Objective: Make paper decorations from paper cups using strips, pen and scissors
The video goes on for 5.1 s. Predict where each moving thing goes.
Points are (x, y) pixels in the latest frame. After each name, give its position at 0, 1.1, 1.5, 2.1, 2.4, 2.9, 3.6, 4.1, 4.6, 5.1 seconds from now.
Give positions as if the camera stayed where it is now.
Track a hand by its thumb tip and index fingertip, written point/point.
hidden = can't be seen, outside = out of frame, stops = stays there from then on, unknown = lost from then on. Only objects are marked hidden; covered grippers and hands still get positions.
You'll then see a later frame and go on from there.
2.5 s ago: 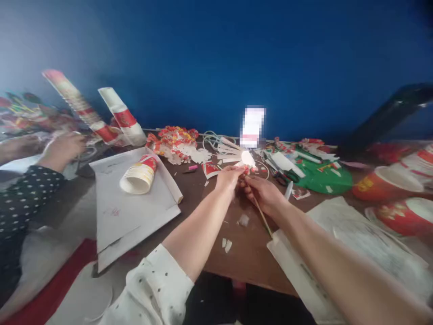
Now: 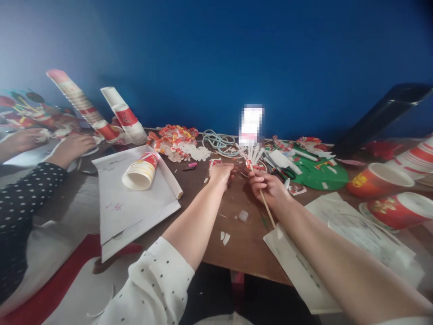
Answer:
paper cup cut into strips: (252, 161) (252, 161) (245, 156) (269, 164) (267, 164) (269, 164) (269, 160) (271, 160) (267, 160) (266, 161)
thin wooden stick: (265, 202) (263, 200) (256, 196) (260, 196) stops
left hand: (236, 165)/(234, 165) (230, 161)/(230, 162) (235, 162)/(234, 160) (242, 165)/(241, 164) (242, 165)/(242, 165) (243, 165)/(244, 164) (245, 166)/(244, 165) stops
right hand: (252, 172)/(255, 169) (247, 174)/(250, 174) (244, 178)/(244, 175) (249, 176)/(247, 168) (247, 176)/(244, 169) stops

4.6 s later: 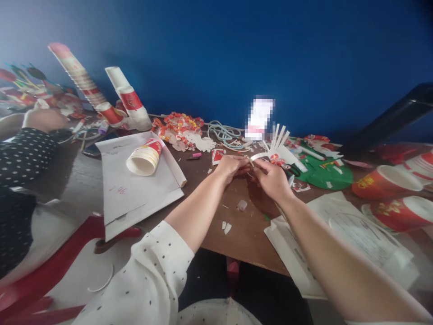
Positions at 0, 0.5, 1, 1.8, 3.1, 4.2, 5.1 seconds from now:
paper cup cut into strips: (275, 154) (273, 155) (269, 153) (271, 150) (268, 148) (265, 146) (239, 161)
left hand: (251, 160)/(251, 159) (253, 161)/(250, 160) (253, 159)/(249, 160) (249, 160)/(248, 160) (249, 161)/(249, 160) (250, 161)/(245, 159) (246, 159)/(242, 160)

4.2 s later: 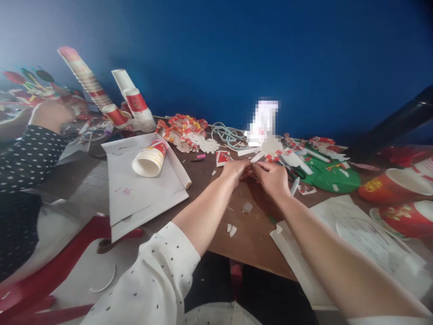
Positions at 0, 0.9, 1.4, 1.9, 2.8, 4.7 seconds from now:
paper cup cut into strips: (271, 148) (243, 163) (270, 150) (278, 155) (279, 156) (276, 158)
thin wooden stick: (267, 192) (275, 198) (277, 196) (273, 195) (268, 197) (271, 200)
left hand: (254, 163)/(250, 161) (251, 161)/(246, 162) (252, 148)/(251, 156) (256, 163)/(258, 165) (255, 160)/(256, 162) (252, 166)/(251, 165)
right hand: (253, 165)/(249, 168) (256, 170)/(257, 162) (260, 168)/(264, 162) (257, 171)/(257, 163) (253, 167)/(254, 162) (253, 177)/(252, 172)

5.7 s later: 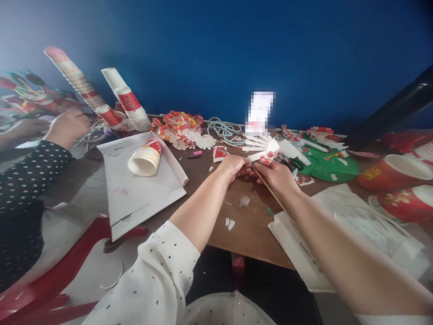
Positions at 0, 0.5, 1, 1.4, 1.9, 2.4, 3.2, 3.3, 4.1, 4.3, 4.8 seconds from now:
paper cup cut into strips: (270, 149) (273, 151) (272, 150) (269, 150) (271, 150) (268, 148) (267, 146) (265, 146) (255, 152) stops
left hand: (252, 161)/(251, 160) (253, 162)/(252, 160) (254, 162)/(251, 161) (251, 164)/(249, 162) (254, 163)/(249, 162) (255, 158)/(248, 159) (250, 152)/(247, 157) (251, 153)/(247, 157) stops

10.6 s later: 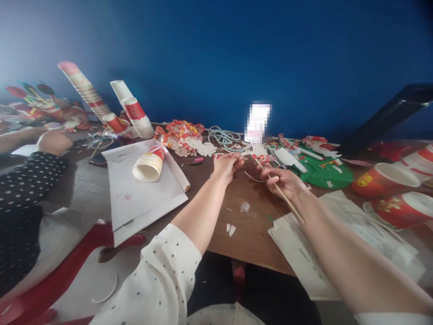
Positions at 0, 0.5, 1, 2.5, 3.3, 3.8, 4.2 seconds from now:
paper cup cut into strips: (258, 153) (269, 155) (271, 154) (269, 154) (268, 153) stops
thin wooden stick: (281, 192) (268, 191) (269, 191) (270, 195) stops
left hand: (240, 153)/(239, 153) (248, 161)/(250, 158) (247, 162)/(249, 160) (250, 162)/(250, 162) stops
right hand: (263, 171)/(263, 163) (254, 170)/(253, 163) (256, 170)/(252, 162) (252, 172)/(249, 162) stops

